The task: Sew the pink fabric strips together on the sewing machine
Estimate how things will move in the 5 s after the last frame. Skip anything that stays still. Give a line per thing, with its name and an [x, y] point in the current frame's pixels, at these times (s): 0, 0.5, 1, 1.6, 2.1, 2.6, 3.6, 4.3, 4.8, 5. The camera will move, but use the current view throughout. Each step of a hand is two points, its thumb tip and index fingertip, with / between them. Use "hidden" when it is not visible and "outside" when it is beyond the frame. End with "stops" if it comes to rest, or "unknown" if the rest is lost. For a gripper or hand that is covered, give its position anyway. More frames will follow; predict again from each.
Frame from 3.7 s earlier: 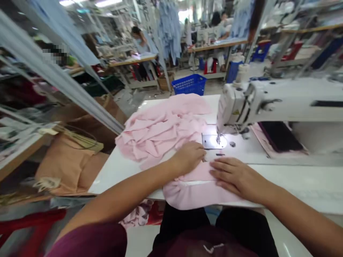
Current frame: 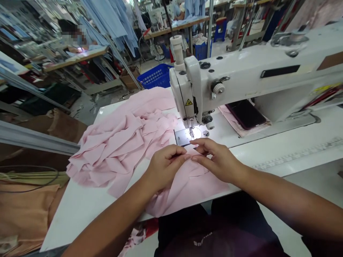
pink fabric strip: [181, 178] [182, 168] [166, 163] [178, 164] [178, 165] [177, 165] [154, 183] [153, 174] [157, 169] [157, 168]
left hand: [188, 154]/[188, 158] [187, 167]/[185, 154] [166, 151]/[166, 151] [185, 147]/[184, 150] [183, 148]/[182, 151] [181, 146]/[181, 150] [190, 140]/[189, 140] [188, 135]/[183, 136] stops
right hand: [194, 157]/[189, 144] [198, 150]/[196, 137] [193, 152]/[192, 142] [193, 150]/[192, 137] [193, 150]/[193, 139] [194, 149]/[194, 140] [197, 150]/[195, 152] [195, 154]/[192, 142] stops

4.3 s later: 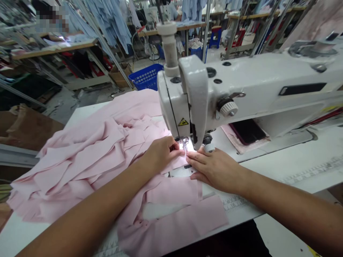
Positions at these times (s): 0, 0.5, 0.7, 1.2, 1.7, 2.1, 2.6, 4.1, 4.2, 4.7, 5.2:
pink fabric strip: [134, 206] [140, 197] [139, 197] [142, 167] [139, 166] [136, 159] [136, 154] [35, 166] hidden hidden hidden
pink fabric strip: hidden hidden hidden hidden hidden hidden hidden [142, 210] [142, 210] [141, 224] [167, 211]
left hand: [182, 150]/[176, 151] [180, 149]/[174, 153] [179, 150]/[175, 153] [181, 164]/[184, 167] [183, 166]/[184, 168] [182, 160]/[185, 164] [176, 151]/[178, 157] [72, 152]/[77, 146] [122, 161]/[127, 158] [184, 182]/[183, 187] [186, 179]/[186, 182]
right hand: [189, 176]/[186, 160] [190, 174]/[187, 159] [190, 173]/[187, 160] [197, 165]/[189, 164] [203, 160]/[190, 163] [204, 160]/[188, 160] [198, 159]/[188, 156] [216, 253]/[206, 231] [223, 246]/[209, 233] [232, 238]/[209, 234] [233, 248]/[218, 236]

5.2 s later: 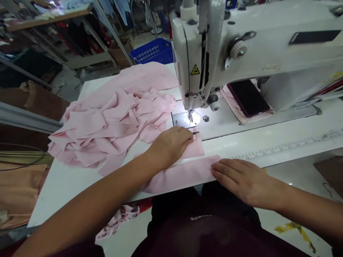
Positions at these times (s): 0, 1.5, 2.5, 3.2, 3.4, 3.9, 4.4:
pink fabric strip: [174, 161] [174, 162] [164, 157] [161, 152] [162, 149] [162, 148] [157, 163]
left hand: [190, 138]/[191, 142] [193, 138]/[191, 133] [186, 124]/[186, 128] [185, 121]/[181, 120] [185, 120]/[181, 118] [184, 118]/[177, 120] [187, 128]/[190, 129]
right hand: [226, 178]/[214, 176] [197, 135]/[198, 121] [195, 131]/[194, 118] [195, 133]/[194, 130] [195, 133]/[194, 129] [195, 131]/[194, 128] [203, 127]/[192, 128]

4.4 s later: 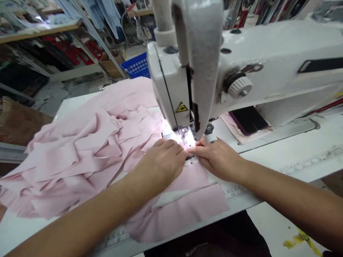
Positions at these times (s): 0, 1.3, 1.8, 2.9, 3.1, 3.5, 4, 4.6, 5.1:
pink fabric strip: [143, 211] [145, 202] [147, 199] [144, 198] [143, 195] [143, 193] [139, 197] outside hidden
left hand: [181, 158]/[184, 158] [185, 151]/[182, 154] [183, 149]/[179, 152] [177, 151]/[182, 153] [174, 149]/[180, 150] [173, 143]/[174, 148] [170, 145]/[173, 146] unknown
right hand: [199, 152]/[186, 153] [187, 148]/[189, 152] [187, 149]/[186, 150] [194, 154]/[187, 152] [189, 152]/[187, 149] [190, 151]/[189, 149] [189, 191]/[184, 176] [203, 221]/[191, 204] [201, 222]/[189, 205]

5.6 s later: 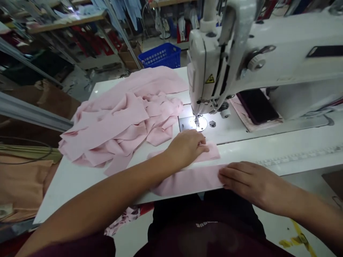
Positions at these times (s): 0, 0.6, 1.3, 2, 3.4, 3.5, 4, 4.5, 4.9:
pink fabric strip: [177, 164] [179, 164] [186, 174] [183, 167] [170, 162] [169, 162] [166, 158] stops
left hand: [206, 149]/[202, 146] [205, 144]/[203, 147] [207, 143]/[213, 150] [204, 145]/[203, 146] [197, 135]/[192, 140] [197, 134]/[192, 141] [193, 128]/[195, 132] [192, 128]/[195, 131] [192, 126]/[190, 123]
right hand: [230, 185]/[219, 181] [240, 182]/[226, 181] [208, 147]/[205, 134] [210, 147]/[208, 126] [204, 137]/[205, 126] [204, 137]/[204, 126] [202, 133]/[201, 120] [205, 136]/[199, 133] [200, 140]/[199, 133]

